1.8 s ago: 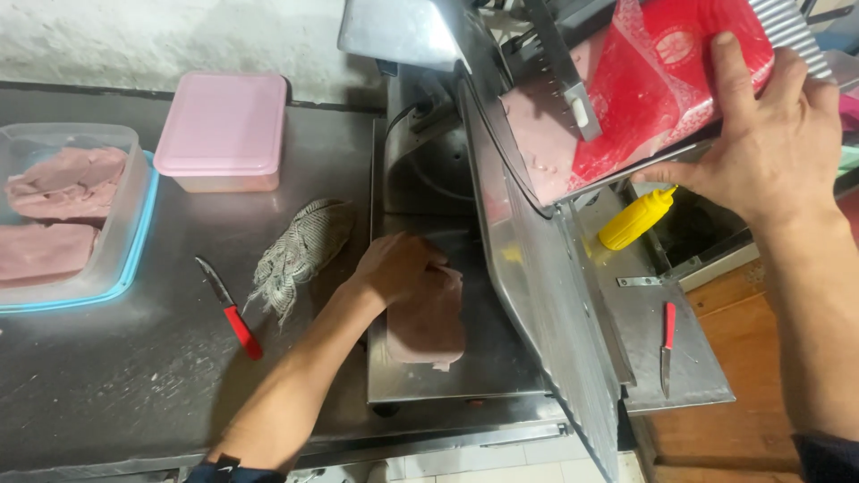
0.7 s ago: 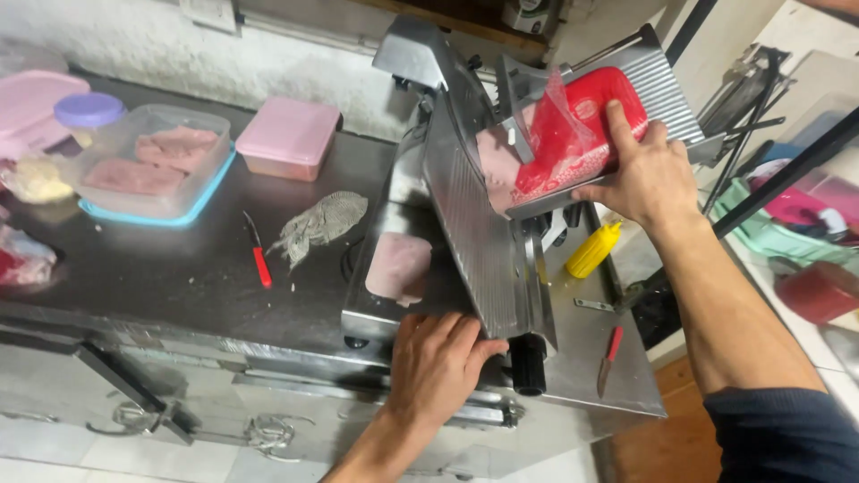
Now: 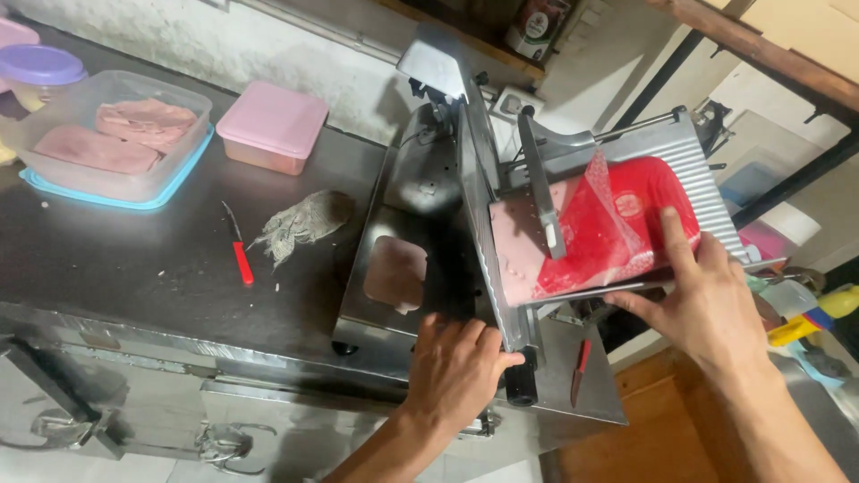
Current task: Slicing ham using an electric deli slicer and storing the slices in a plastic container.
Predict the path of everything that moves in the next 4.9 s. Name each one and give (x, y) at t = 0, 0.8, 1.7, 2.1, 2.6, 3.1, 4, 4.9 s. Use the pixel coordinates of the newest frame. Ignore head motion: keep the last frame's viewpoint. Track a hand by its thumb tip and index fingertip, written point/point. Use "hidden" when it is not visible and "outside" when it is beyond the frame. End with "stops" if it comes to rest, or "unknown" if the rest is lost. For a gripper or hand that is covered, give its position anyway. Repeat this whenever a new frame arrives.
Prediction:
ham block in red wrapper: (593, 231) (581, 214) (576, 164) (557, 147) (568, 145) (557, 145) (561, 160) (592, 160)
metal slicer carriage: (638, 275) (629, 257) (611, 219) (592, 192) (596, 178) (581, 168) (589, 181) (633, 194)
ham slice: hidden hidden (462, 173) (448, 173) (447, 160) (439, 214) (430, 237) hidden
left hand: (521, 357)/(493, 350) (521, 377)/(496, 356) (482, 217)/(478, 203) (458, 215)/(458, 211) (442, 205)/(445, 199) (428, 246)/(424, 243) (434, 257)/(434, 254) unknown
right hand: (615, 304)/(669, 207) (610, 298)/(640, 209) (610, 241)/(633, 168) (589, 225)/(620, 145) (593, 207)/(627, 135) (577, 190)/(589, 136) (591, 200)/(594, 164) (593, 254)/(641, 225)

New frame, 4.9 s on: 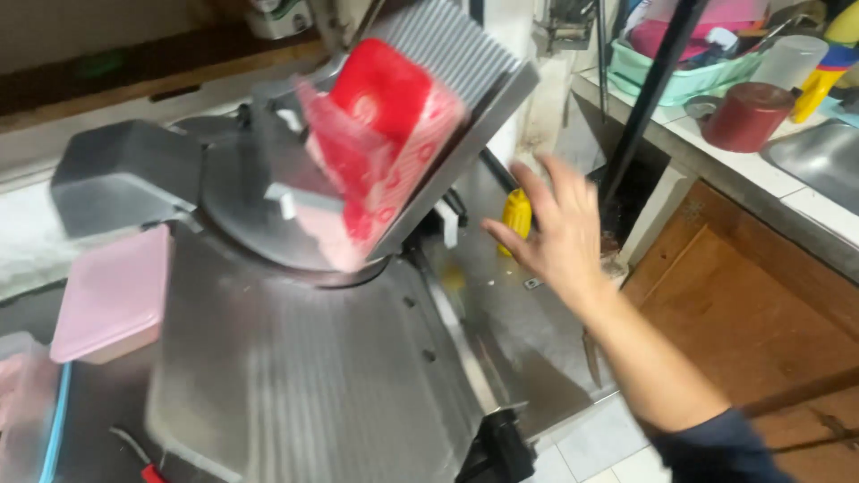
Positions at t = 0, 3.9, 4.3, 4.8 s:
ham block in red wrapper: (369, 148) (369, 148) (342, 175) (344, 128)
metal slicer carriage: (454, 154) (454, 154) (420, 202) (424, 132)
right hand: (486, 226)/(512, 164) (543, 352)/(536, 288) (399, 202)/(418, 156) (428, 147)/(408, 166)

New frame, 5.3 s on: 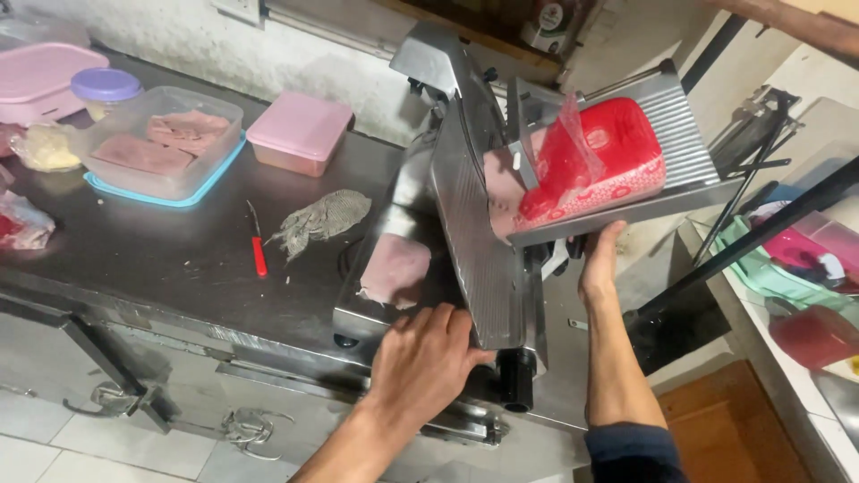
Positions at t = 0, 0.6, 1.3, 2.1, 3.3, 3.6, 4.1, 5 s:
ham block in red wrapper: (574, 168) (587, 248) (575, 239) (599, 219) (571, 155) (569, 144) (567, 149) (562, 157)
metal slicer carriage: (624, 211) (649, 300) (636, 294) (659, 281) (613, 202) (609, 187) (599, 181) (591, 183)
ham slice: hidden hidden hidden hidden (478, 219) (467, 216) (437, 222) (408, 294)
left hand: (489, 357)/(458, 333) (478, 360)/(448, 339) (345, 361)/(330, 326) (440, 253)/(430, 228) (472, 214)/(481, 207) (462, 215)/(465, 209) (439, 209)/(442, 204) (427, 264)/(433, 258)
right hand: (626, 222)/(582, 222) (642, 322)/(608, 284) (588, 327)/(680, 211) (623, 298)/(649, 211) (588, 232)/(627, 148) (591, 211)/(624, 134) (603, 206)/(631, 132) (591, 193)/(613, 147)

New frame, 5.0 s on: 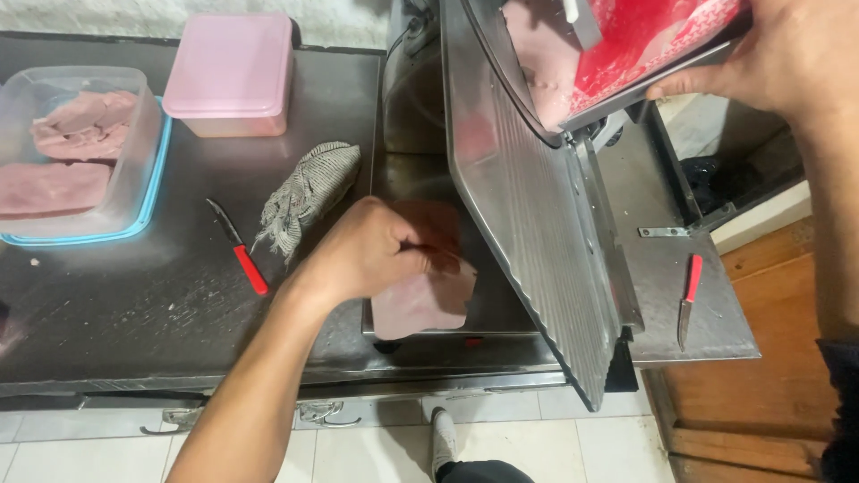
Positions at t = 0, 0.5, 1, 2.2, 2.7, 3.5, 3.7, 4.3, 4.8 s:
ham block in red wrapper: (620, 47) (645, 45) (626, 30) (630, 83) (661, 174) (679, 130) (683, 118) (671, 50) (634, 14)
metal slicer carriage: (664, 78) (679, 76) (662, 69) (704, 139) (747, 248) (767, 205) (770, 190) (740, 129) (695, 78)
ham slice: (424, 297) (429, 254) (406, 263) stops
ham slice: hidden hidden hidden hidden hidden hidden hidden (508, 145) (474, 161)
left hand: (442, 263)/(448, 250) (448, 210)/(452, 201) (436, 209)/(420, 172) (566, 414)/(531, 393) (561, 422)/(526, 394) (560, 396)/(524, 370) (482, 260)/(472, 250) (475, 143)/(485, 128) (451, 151)/(454, 142)
right hand: (661, 92)/(702, 4) (676, 95)/(672, 66) (661, 85)/outside (666, 184)/outside (715, 282)/outside (755, 230)/outside (753, 212)/(834, 51) (721, 150)/outside (686, 101)/outside

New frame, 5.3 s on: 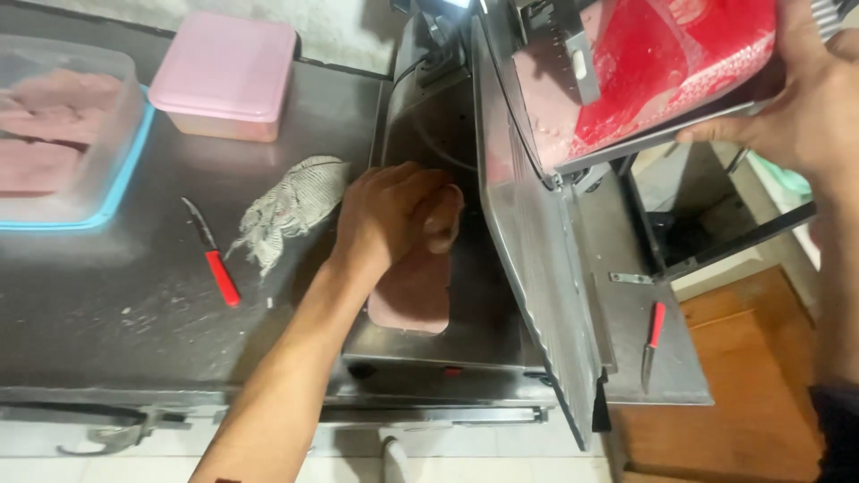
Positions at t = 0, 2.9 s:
ham slice: (440, 219) (540, 291)
left hand: (446, 194)/(443, 183) outside
right hand: (687, 136)/(772, 4) outside/(776, 469)

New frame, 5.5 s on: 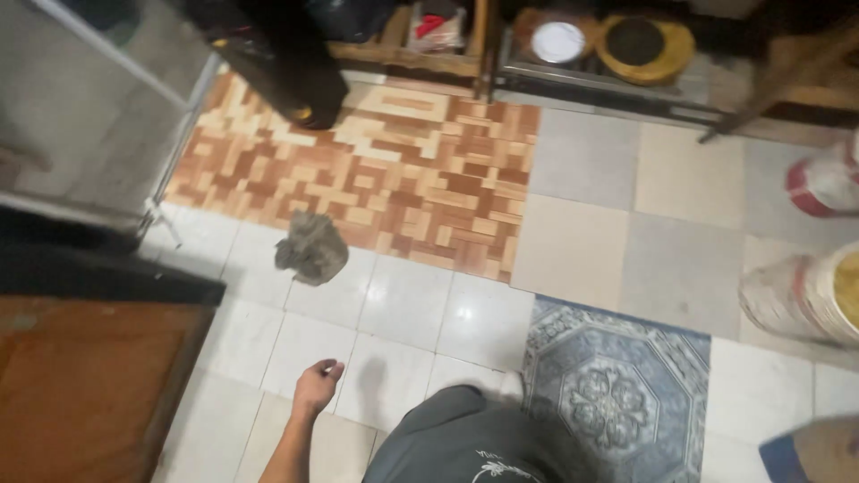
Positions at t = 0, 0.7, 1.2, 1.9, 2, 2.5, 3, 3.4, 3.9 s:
left hand: (341, 367)/(334, 366) (331, 385)/(336, 388) (305, 375)/(315, 382) (274, 312)/(288, 321) (339, 330)/(354, 343) (262, 340)/(251, 380) (436, 357)/(463, 421) (521, 425)/(574, 477) outside

